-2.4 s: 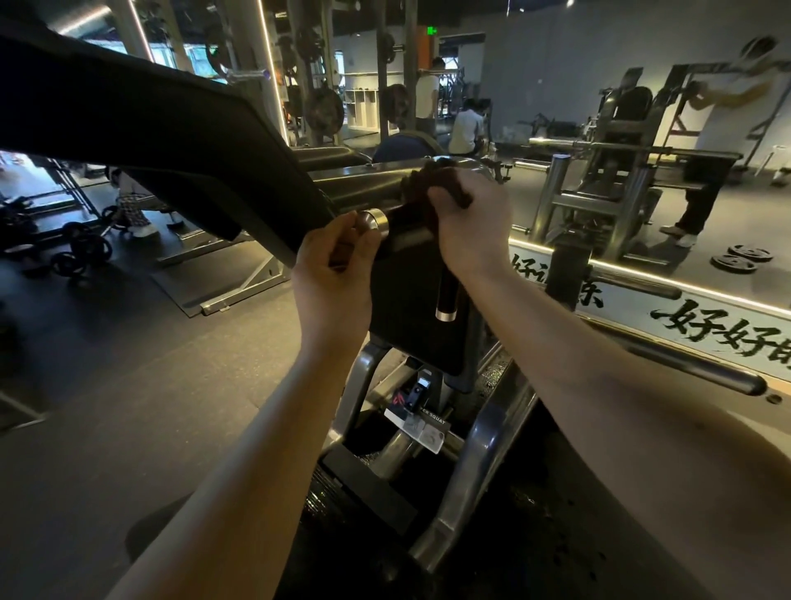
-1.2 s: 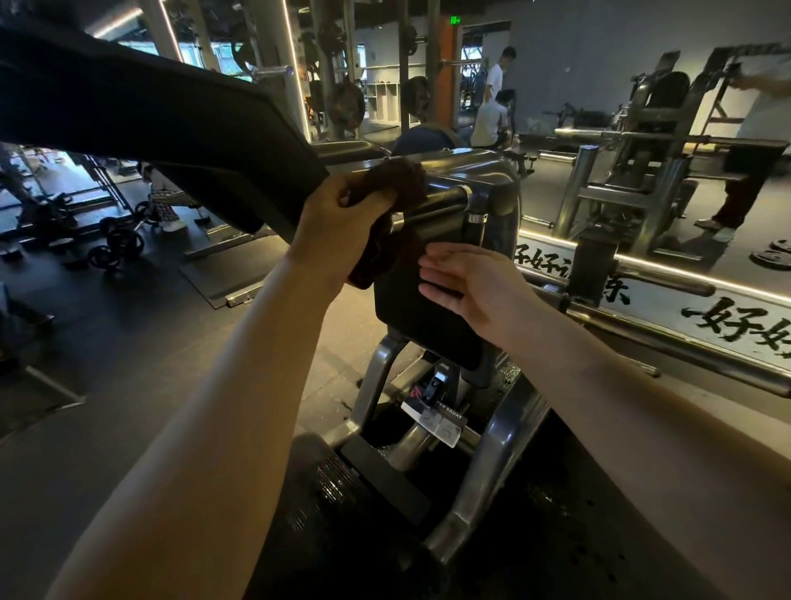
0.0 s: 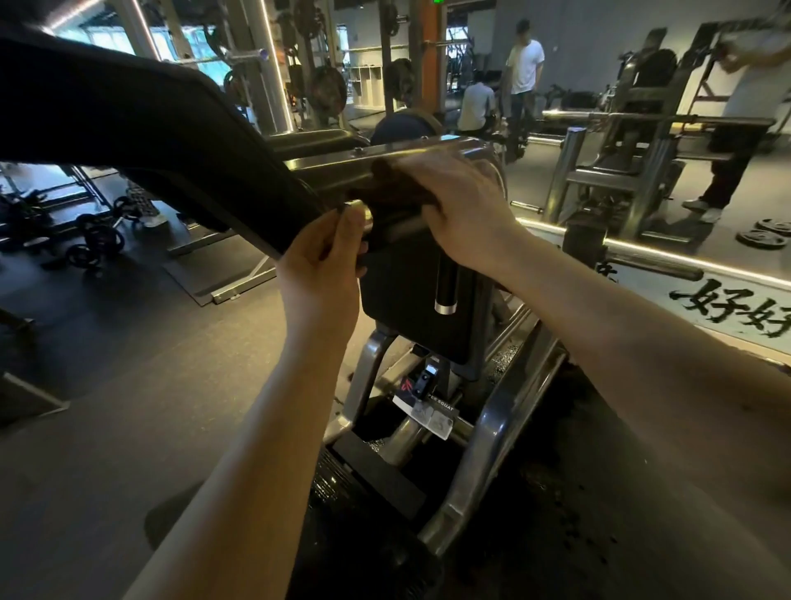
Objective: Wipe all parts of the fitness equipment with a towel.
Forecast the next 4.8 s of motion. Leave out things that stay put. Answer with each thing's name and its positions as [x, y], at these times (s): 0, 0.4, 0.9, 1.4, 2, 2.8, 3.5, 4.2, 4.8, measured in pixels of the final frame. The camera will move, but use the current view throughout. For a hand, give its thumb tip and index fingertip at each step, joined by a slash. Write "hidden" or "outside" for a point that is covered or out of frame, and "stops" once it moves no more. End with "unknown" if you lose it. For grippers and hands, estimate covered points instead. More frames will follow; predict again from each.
dark brown towel: [398, 186] [422, 215] [477, 275] [465, 263] [490, 319] [481, 370] [493, 329] [537, 186] [402, 119]
left hand: [353, 214]/[355, 213] [356, 229]/[365, 230] [444, 285]/[447, 274] [440, 294]/[442, 286] [466, 309]/[456, 307] [481, 358]/[471, 353] [505, 340]/[500, 328] [550, 196]/[548, 176] [375, 160]/[355, 156]
right hand: [429, 206]/[402, 171] [446, 272]/[430, 223] [484, 249]/[474, 229] [476, 253]/[467, 234] [500, 294]/[489, 292] [494, 354]/[491, 368] [502, 316]/[492, 314] [557, 168]/[538, 165] [401, 108]/[385, 89]

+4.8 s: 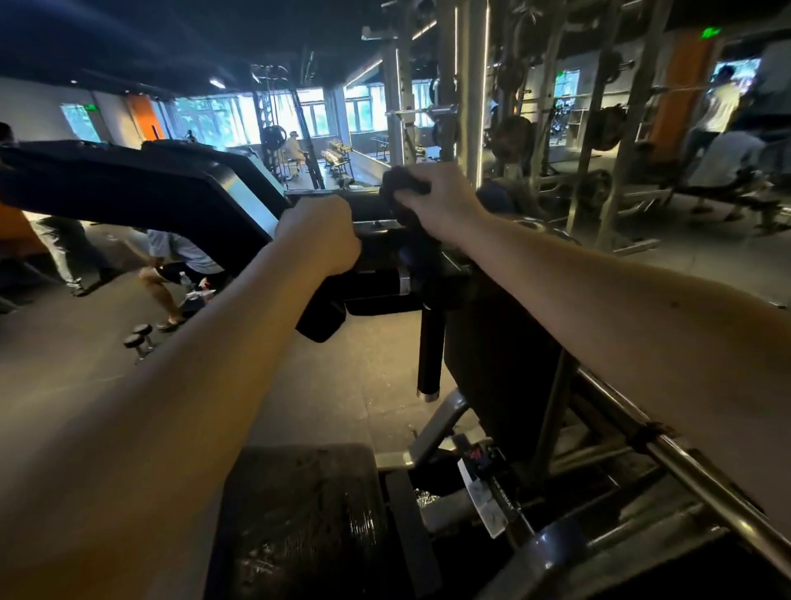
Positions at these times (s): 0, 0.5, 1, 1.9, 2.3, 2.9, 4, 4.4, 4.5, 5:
dark brown towel: [405, 204] [400, 220] [492, 216] [572, 229] [585, 240] [602, 385] outside outside outside outside
left hand: [352, 241]/[343, 233] [344, 249]/[328, 232] [402, 223]/[382, 221] [564, 232]/[540, 223] [570, 238]/[555, 219] [606, 292]/[604, 277] outside/[383, 595] outside outside outside
right hand: [397, 196]/[397, 176] [392, 217]/[390, 216] [487, 207]/[483, 220] [580, 224]/[567, 234] [590, 235]/[577, 242] [614, 361]/[595, 364] outside outside outside outside

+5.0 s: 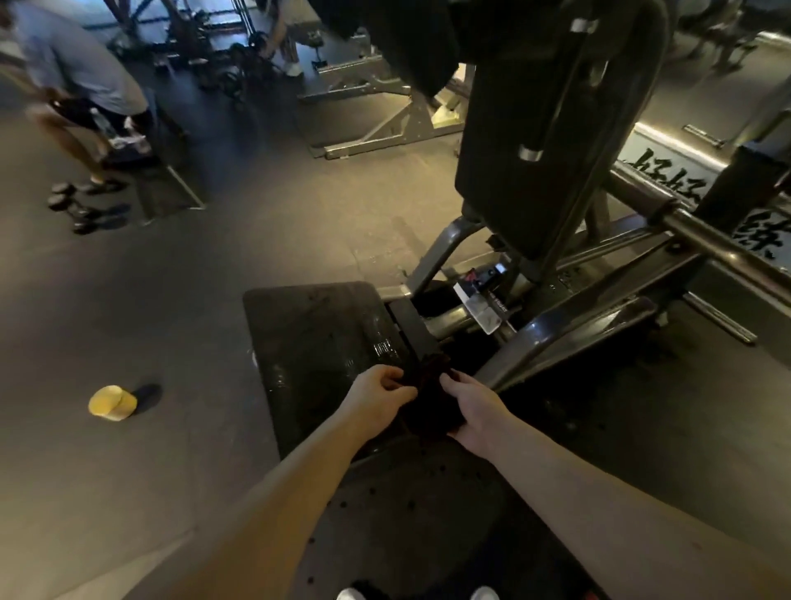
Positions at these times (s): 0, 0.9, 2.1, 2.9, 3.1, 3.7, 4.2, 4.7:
dark brown towel: [430, 396] [417, 311] [327, 178] [445, 150] [487, 96] [543, 14] outside outside
left hand: [413, 391]/[402, 370] [400, 303]/[409, 298] [318, 166]/[321, 160] [431, 141]/[443, 134] [467, 117]/[478, 98] [497, 125]/[502, 71] stops
right hand: [443, 380]/[435, 372] [431, 294]/[423, 291] [339, 161]/[345, 172] [450, 135]/[458, 133] [493, 86]/[498, 78] [525, 25]/outside outside outside

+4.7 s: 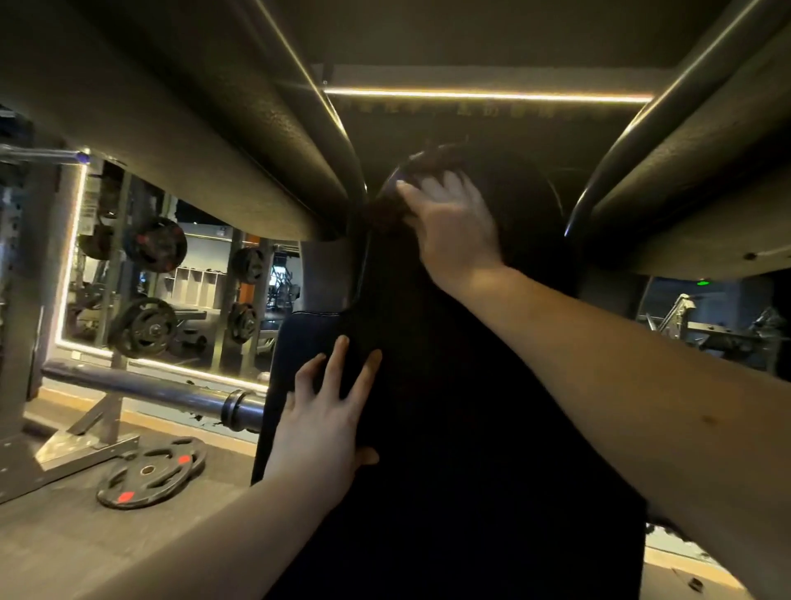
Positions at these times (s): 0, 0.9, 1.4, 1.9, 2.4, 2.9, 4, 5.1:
dark brown towel: [420, 186] [557, 344] [631, 401] [468, 411] [445, 498] [474, 469] [311, 418] outside
left hand: [379, 445]/[377, 344] [379, 445]/[360, 352] [376, 450]/[350, 366] [356, 473]/[331, 398] [370, 536]/[349, 440] [359, 543]/[336, 451] [290, 575]/[246, 515] outside/[242, 586]
right hand: [424, 210]/[405, 177] [506, 380]/[502, 328] [596, 427]/[604, 375] [448, 449]/[438, 394] [417, 534]/[411, 462] [446, 511]/[451, 443] [298, 447]/[274, 398] outside

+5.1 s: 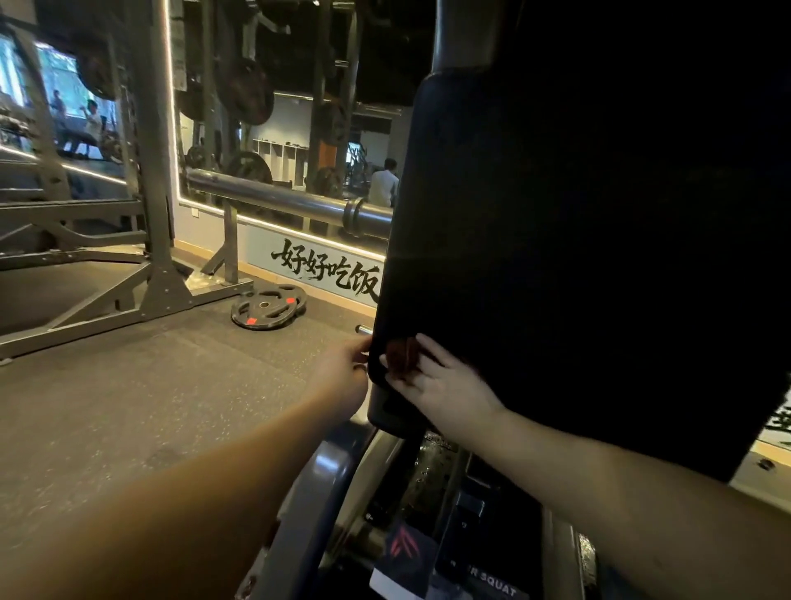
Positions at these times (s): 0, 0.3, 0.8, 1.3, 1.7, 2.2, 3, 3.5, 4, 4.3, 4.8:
dark brown towel: [405, 359] [493, 238] [500, 311] [540, 415] [601, 343] [702, 332] [709, 382] outside outside outside outside
left hand: [359, 370]/[380, 336] [415, 361]/[394, 290] [424, 373]/[407, 298] [442, 375]/[439, 300] [495, 362]/[501, 283] [541, 405]/[570, 330] [556, 448]/[593, 373] outside/[487, 532] outside outside outside
right hand: [425, 401]/[383, 364] [462, 290]/[452, 238] [481, 352]/[468, 301] [518, 456]/[501, 400] [567, 374]/[595, 316] [664, 357]/[702, 299] [685, 385]/[735, 333] outside/[520, 588] outside outside outside

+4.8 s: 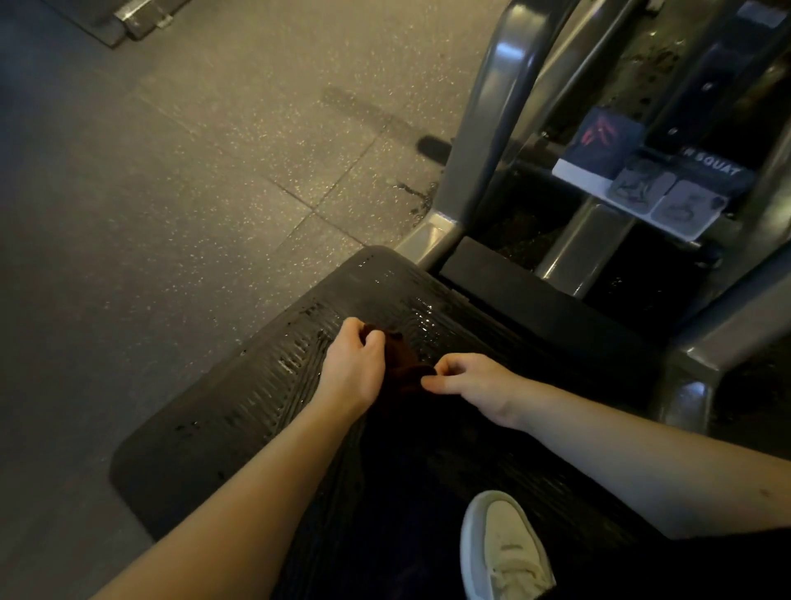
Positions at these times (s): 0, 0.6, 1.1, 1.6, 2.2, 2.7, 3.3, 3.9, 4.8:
dark brown towel: [398, 367] [353, 372] [342, 364] [385, 375] [370, 403] [333, 401] [303, 363] [438, 474] outside
left hand: [375, 329]/[378, 338] [323, 338]/[329, 344] [283, 335]/[288, 344] [355, 383]/[362, 374] [349, 429]/[336, 371] [306, 386]/[295, 386] [280, 356]/[262, 317] [398, 446]/[400, 417] outside
right hand: [420, 383]/[435, 383] [378, 408]/[358, 378] [373, 353]/[359, 339] [381, 354]/[369, 345] [399, 432]/[383, 384] [343, 416]/[334, 387] [301, 342]/[297, 331] [445, 462]/[445, 419] outside

